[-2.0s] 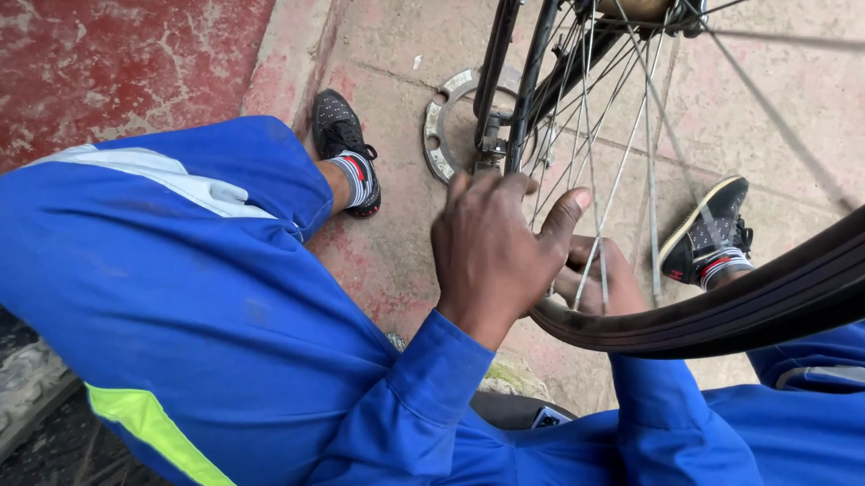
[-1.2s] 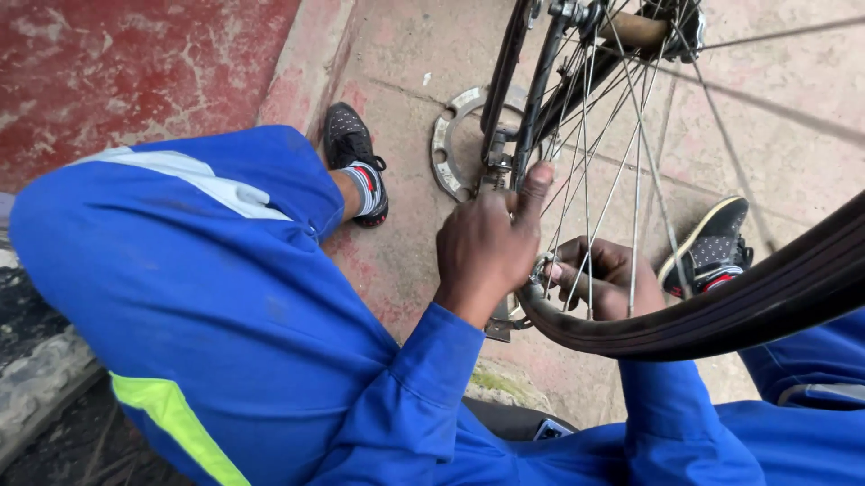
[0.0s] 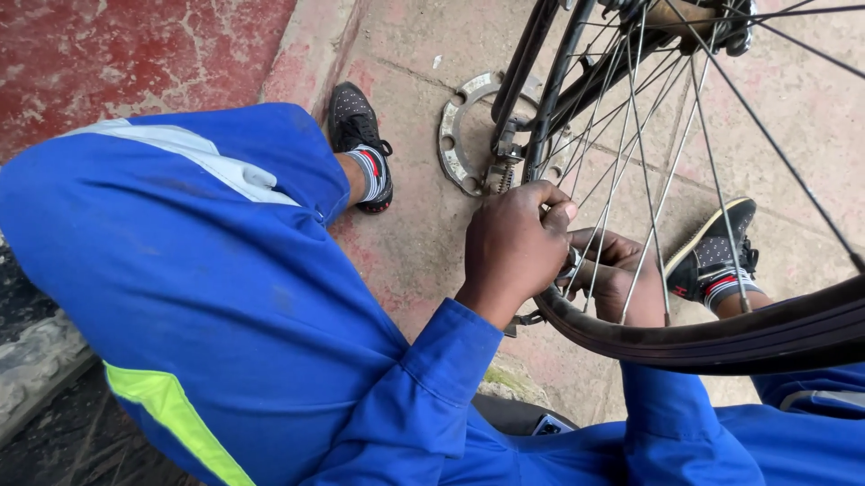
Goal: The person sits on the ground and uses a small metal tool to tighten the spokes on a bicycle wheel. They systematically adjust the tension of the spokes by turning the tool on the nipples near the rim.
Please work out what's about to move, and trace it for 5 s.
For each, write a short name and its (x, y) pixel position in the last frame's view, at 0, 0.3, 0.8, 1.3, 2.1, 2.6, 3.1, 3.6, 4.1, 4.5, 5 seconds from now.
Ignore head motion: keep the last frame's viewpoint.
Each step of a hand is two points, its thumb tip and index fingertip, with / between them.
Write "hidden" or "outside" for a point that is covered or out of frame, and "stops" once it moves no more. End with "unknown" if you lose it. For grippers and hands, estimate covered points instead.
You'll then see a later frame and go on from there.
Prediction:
black spoked bicycle wheel: (687, 170) (691, 173) (692, 171) (705, 173) (708, 179) (713, 172) (713, 175) (716, 175) (691, 169) stops
left hand: (564, 215)/(567, 214) (564, 214)/(569, 216) (570, 214)/(574, 216) (566, 213)/(555, 223) (570, 211)/(552, 253) (577, 209)/(549, 247) (578, 212)/(552, 250) (578, 214)/(555, 230) (577, 210)/(577, 230) (582, 211)/(577, 233) (579, 211)/(574, 237)
right hand: (561, 265)/(563, 247) (560, 265)/(557, 247) (560, 266)/(557, 259) (559, 282)/(553, 249) (569, 271)/(570, 274) (546, 260)/(555, 280) (567, 268)/(565, 278) (574, 273)/(578, 266) (574, 258)/(586, 248) (565, 253)/(570, 246) (564, 248)/(570, 251)

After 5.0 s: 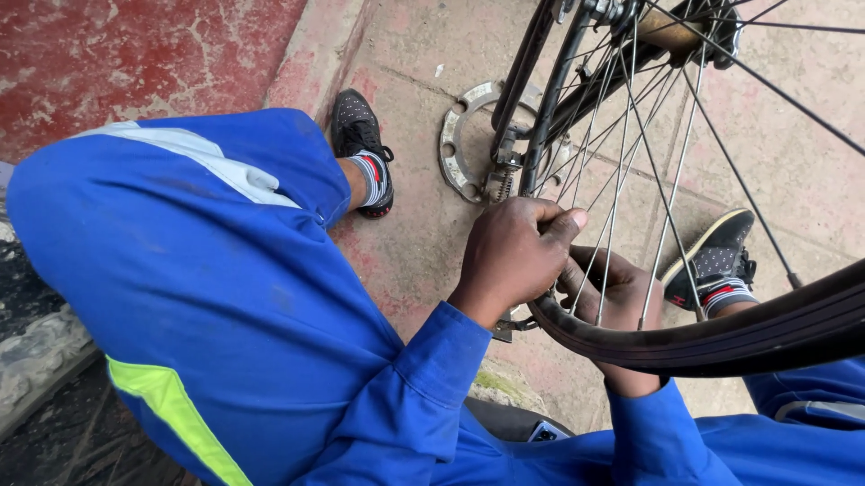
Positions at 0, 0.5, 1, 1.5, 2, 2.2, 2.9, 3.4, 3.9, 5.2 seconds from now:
black spoked bicycle wheel: (687, 175) (691, 182) (694, 182) (685, 180) (693, 181) (697, 181) (694, 181) (704, 184) (688, 177) (687, 181)
left hand: (578, 218)/(573, 244) (578, 219)/(572, 241) (588, 222)/(559, 263) (576, 218)/(543, 272) (577, 221)/(553, 234) (582, 226)/(555, 229) (580, 234)/(536, 246) (589, 211)/(552, 255) (554, 217)/(559, 218) (560, 225)/(566, 234)
right hand: (563, 254)/(569, 257) (547, 270)/(564, 282) (568, 275)/(573, 293) (556, 267)/(570, 288) (563, 292)/(580, 317) (549, 278)/(562, 301) (544, 266)/(549, 282) (555, 271)/(568, 274) (577, 250)/(581, 250) (549, 260)/(550, 256)

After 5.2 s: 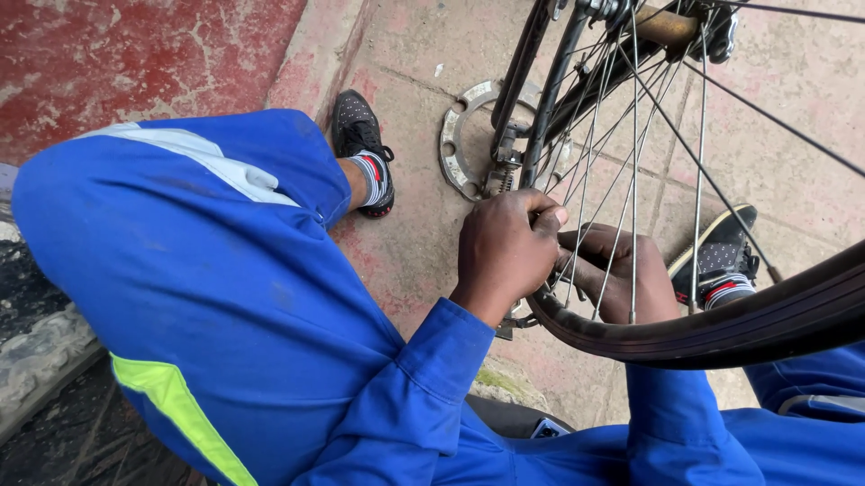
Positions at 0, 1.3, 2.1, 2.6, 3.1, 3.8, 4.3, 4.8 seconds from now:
black spoked bicycle wheel: (684, 173) (696, 173) (694, 164) (690, 170) (689, 172) (699, 171) (690, 170) (702, 180)
left hand: (557, 220)/(564, 228) (561, 212)/(570, 223) (574, 212)/(537, 256) (557, 220)/(549, 235) (567, 227)/(559, 215) (568, 280)/(570, 263) (564, 258)/(552, 251) (563, 249)/(553, 253)
right hand: (547, 255)/(549, 250) (549, 272)/(555, 261) (550, 257)/(556, 262) (553, 274)/(566, 274) (534, 271)/(562, 280) (619, 246)/(626, 248) (559, 281)/(565, 282) (550, 258)/(548, 270)

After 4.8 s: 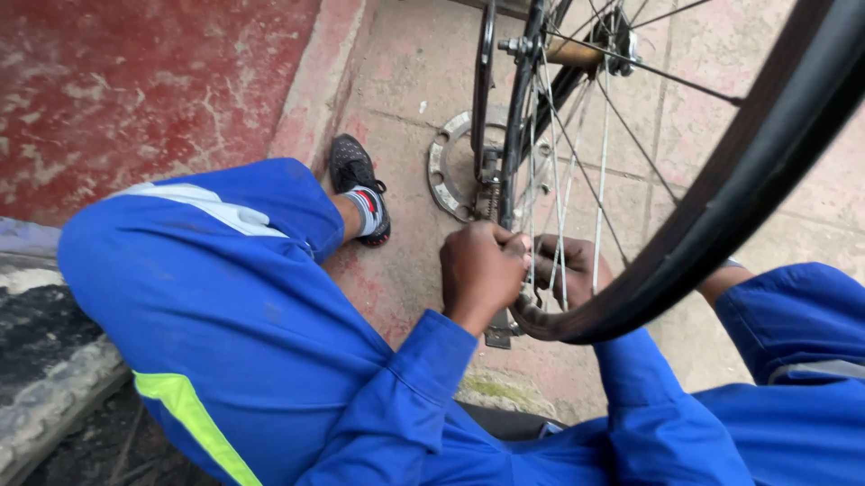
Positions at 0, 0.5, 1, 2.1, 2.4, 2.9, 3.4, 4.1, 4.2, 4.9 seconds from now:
black spoked bicycle wheel: (629, 159) (633, 163) (623, 185) (509, 168) (533, 177) (443, 166) (461, 181) (433, 159) (435, 161) (448, 168)
metal T-handle gauge screw: (558, 274) (558, 274) (558, 274) (558, 274) (565, 278) (553, 277) (571, 273) (564, 264) (566, 265) (574, 262)
left hand: (523, 244)/(517, 249) (533, 228)/(529, 225) (540, 226)/(535, 238) (468, 226)/(467, 228) (474, 219)/(472, 218) (425, 175)/(426, 174) (410, 196)/(412, 192) (417, 200)/(418, 193) stops
right hand: (520, 254)/(522, 265) (543, 266)/(546, 258) (574, 246)/(572, 231) (583, 301)/(579, 266) (571, 300)/(569, 269) (554, 301)/(549, 307) (560, 291)/(568, 297) (570, 280)/(567, 304) (572, 269)/(567, 295) (582, 250)/(580, 283)

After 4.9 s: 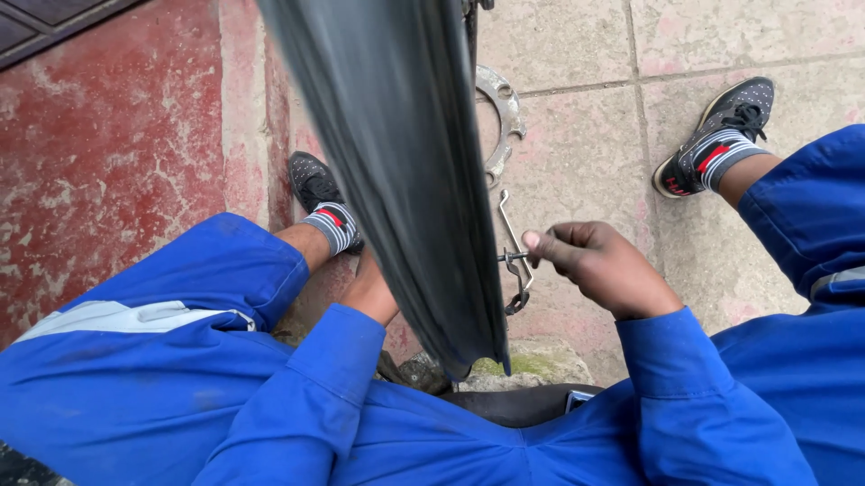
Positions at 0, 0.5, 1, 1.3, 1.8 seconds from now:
left hand: (382, 213)/(382, 201) (385, 212)/(382, 199) (384, 214)/(380, 199) (383, 210)/(375, 186) (381, 236)/(369, 201)
right hand: (530, 237)/(539, 272) (513, 249)/(534, 282) (531, 223)/(528, 259) (529, 240)/(539, 260) (532, 261)/(539, 262)

